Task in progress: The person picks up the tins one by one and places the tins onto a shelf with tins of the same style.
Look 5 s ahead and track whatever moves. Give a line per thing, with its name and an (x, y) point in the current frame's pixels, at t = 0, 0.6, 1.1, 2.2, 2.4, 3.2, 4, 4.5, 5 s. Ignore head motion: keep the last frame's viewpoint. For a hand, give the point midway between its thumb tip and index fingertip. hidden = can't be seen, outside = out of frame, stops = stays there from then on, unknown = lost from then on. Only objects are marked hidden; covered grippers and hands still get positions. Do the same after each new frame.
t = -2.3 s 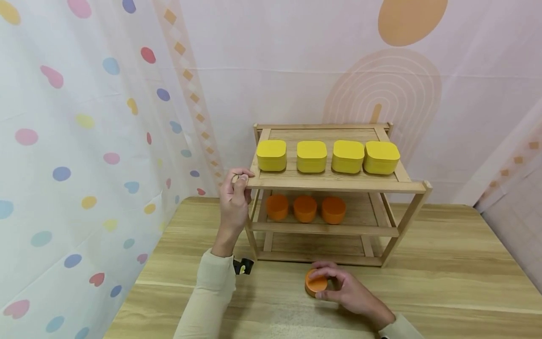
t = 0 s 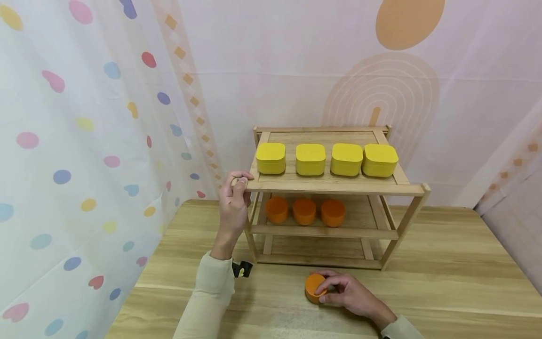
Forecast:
round orange tin: (316, 287) (316, 289) (319, 289) (335, 267) (339, 260) (349, 249) (358, 229) (360, 221) (360, 217)
right hand: (306, 294) (306, 294) (310, 294) (326, 269) (329, 262) (341, 252) (348, 238) (346, 226) (347, 224)

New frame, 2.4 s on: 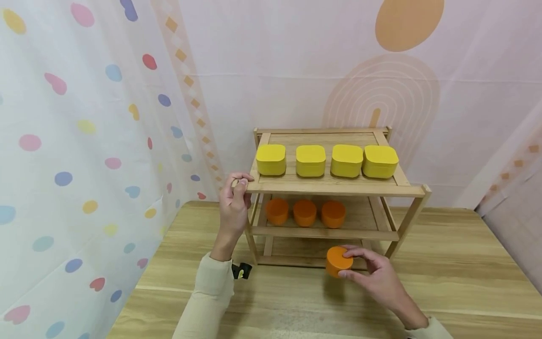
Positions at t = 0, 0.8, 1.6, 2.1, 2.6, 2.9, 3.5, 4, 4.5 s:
round orange tin: (340, 262) (350, 250) (358, 231) (360, 222) (361, 219) stops
right hand: (330, 264) (341, 253) (348, 239) (347, 227) (347, 226) (348, 223) (347, 222) (347, 222) (352, 222)

